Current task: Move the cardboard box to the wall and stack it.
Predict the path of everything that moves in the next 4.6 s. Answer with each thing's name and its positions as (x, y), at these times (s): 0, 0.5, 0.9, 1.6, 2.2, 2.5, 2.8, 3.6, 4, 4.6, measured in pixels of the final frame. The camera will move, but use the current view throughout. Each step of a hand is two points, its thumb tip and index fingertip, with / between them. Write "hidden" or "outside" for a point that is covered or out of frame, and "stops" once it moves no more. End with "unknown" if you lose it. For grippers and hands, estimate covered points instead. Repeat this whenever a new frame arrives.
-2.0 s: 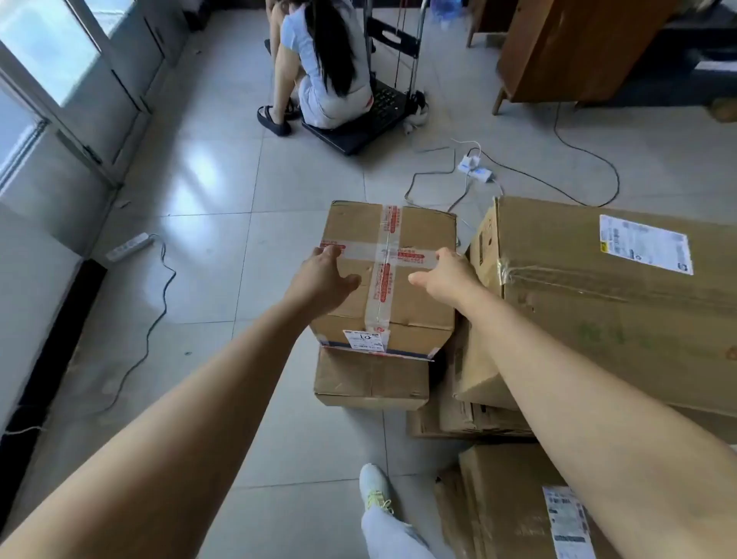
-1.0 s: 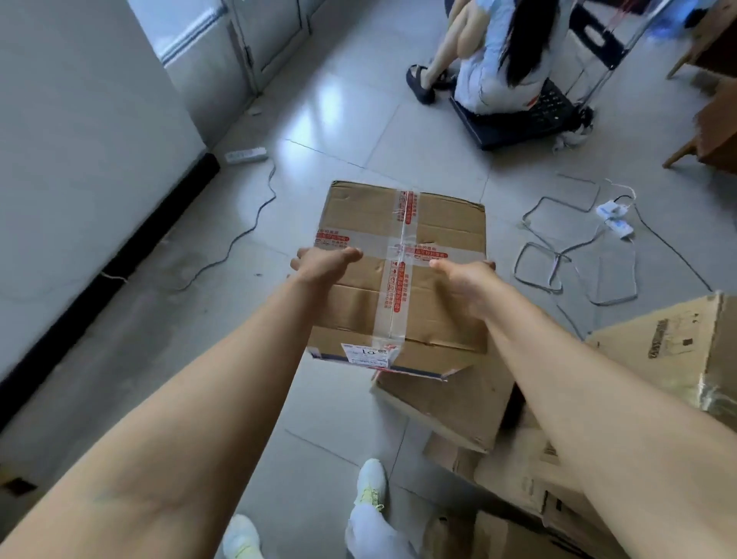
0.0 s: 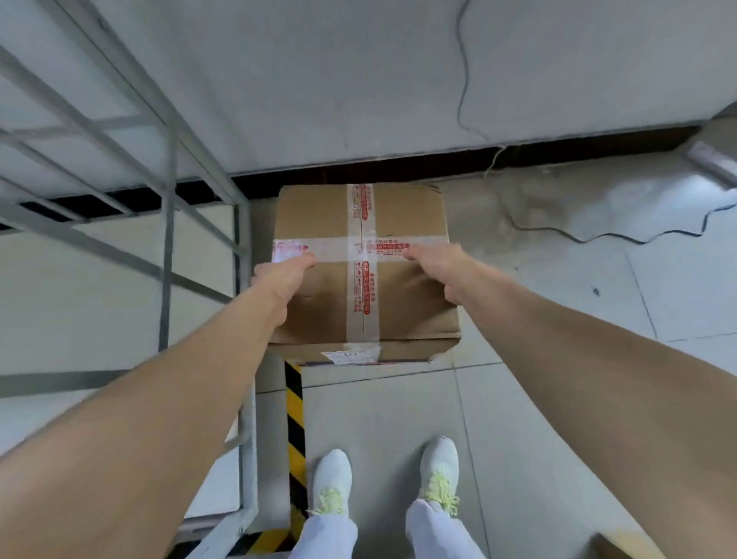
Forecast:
cardboard box with crossed white and red tape: (363, 270) (350, 267) (351, 265) (316, 230) (316, 230) (316, 230) (316, 230) (316, 230) hidden hidden
plain cardboard box with brown tape: (624, 545) (624, 545) (624, 545) (624, 545) (624, 545) outside outside (651, 289) (389, 235) (346, 253)
left hand: (316, 248)/(283, 267) (326, 268)/(302, 274) (345, 255)/(325, 254) outside outside outside outside outside/(610, 246) (340, 197)/(285, 207) (289, 218)/(251, 232)
right hand: (402, 245)/(432, 254) (377, 256)/(399, 257) (396, 257)/(411, 262) outside outside outside outside outside (466, 166)/(490, 218) (378, 180)/(415, 212)

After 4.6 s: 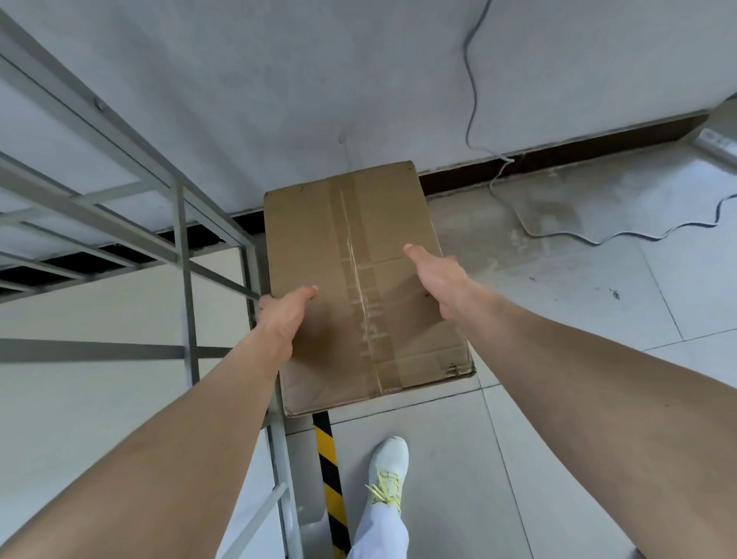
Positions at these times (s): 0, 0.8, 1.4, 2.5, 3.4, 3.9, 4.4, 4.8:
plain cardboard box with brown tape: (363, 288) (332, 196) stops
left hand: (314, 284)/(273, 295) outside outside outside unknown
right hand: (406, 239)/(442, 260) outside outside outside unknown

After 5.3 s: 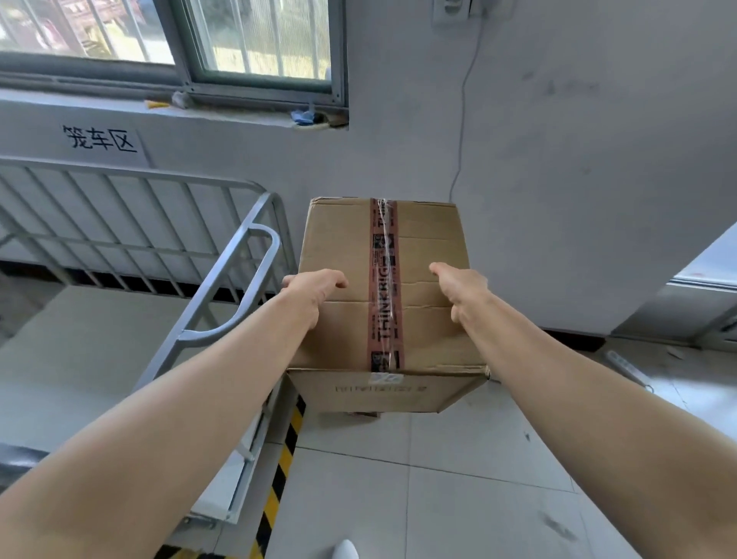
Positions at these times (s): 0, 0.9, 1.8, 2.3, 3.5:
cardboard box with red THINKBIG tape: (386, 297) (378, 257) (344, 258) (346, 257) hidden
left hand: (347, 283)/(307, 285) (347, 259)/(312, 270) (319, 264)/(294, 267) (320, 265)/(297, 267) outside
right hand: (431, 262)/(461, 281) (401, 246)/(420, 263) (375, 265)/(401, 278) (375, 269)/(400, 280) outside

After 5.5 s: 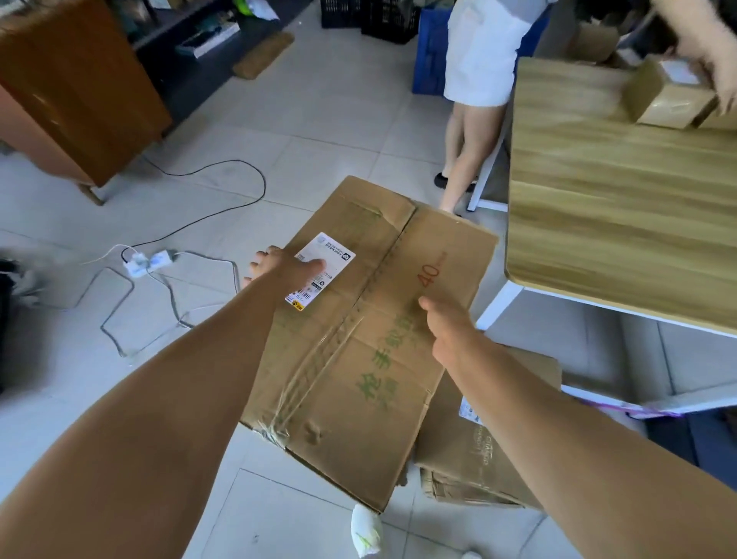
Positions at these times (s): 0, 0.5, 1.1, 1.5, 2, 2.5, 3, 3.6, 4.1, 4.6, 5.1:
large cardboard box with red 40 and green print: (366, 337) (303, 297) outside outside outside outside outside outside outside stops
left hand: (320, 261)/(274, 259) (207, 277)/(126, 288) unknown
right hand: (417, 298)/(424, 307) (355, 276)/(374, 281) outside unknown

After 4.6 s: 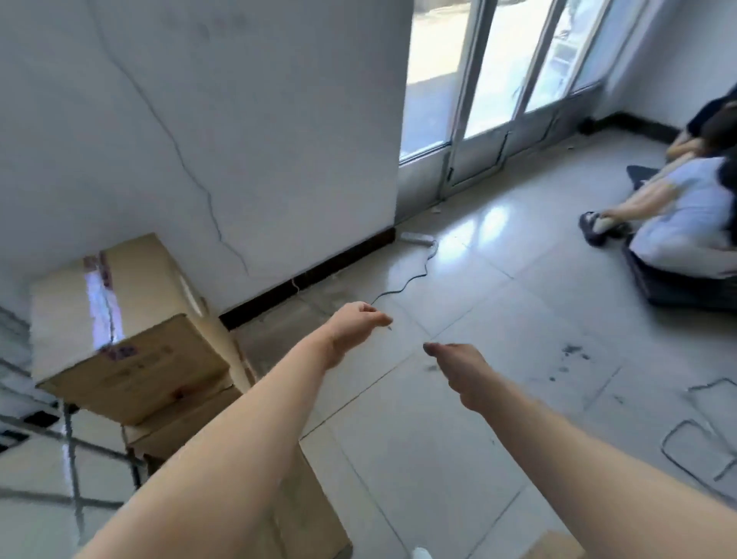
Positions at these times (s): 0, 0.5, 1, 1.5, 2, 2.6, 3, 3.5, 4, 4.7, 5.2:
worn cardboard box with QR codes and two white labels: outside outside outside outside outside outside outside (487, 457) (285, 497) (217, 531) (212, 512)
left hand: (389, 317)/(386, 319) outside outside outside outside outside outside/(671, 423) (455, 384)/(400, 364) (217, 473)/(154, 493) (156, 558)/outside (158, 534)/(122, 555)
right hand: (423, 345)/(429, 358) outside outside outside outside outside outside (543, 453)/(558, 481) (317, 454)/(372, 454) (230, 480)/(276, 473) (255, 473)/(286, 471)

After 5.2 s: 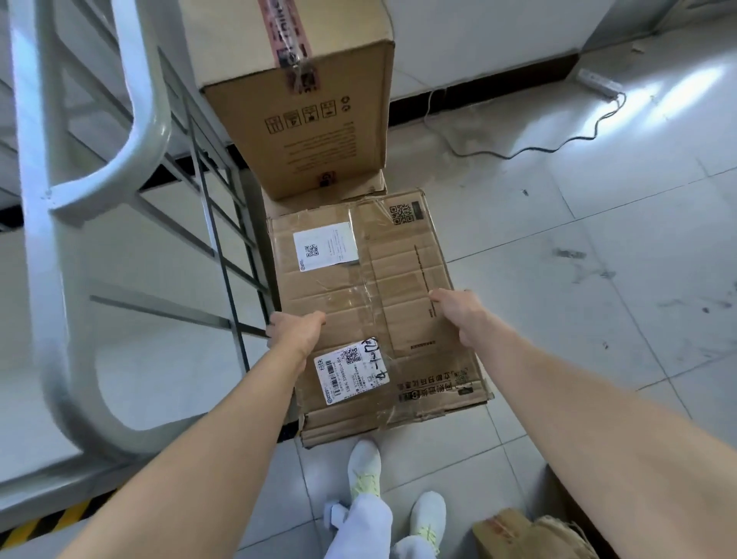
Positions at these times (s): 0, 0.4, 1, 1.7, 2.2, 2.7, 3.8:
worn cardboard box with QR codes and two white labels: (371, 313) (331, 319) stops
left hand: (326, 314)/(282, 320) (504, 279)/(490, 279) outside outside outside outside outside
right hand: (431, 291)/(454, 301) (605, 342)/(600, 362) outside outside outside outside outside

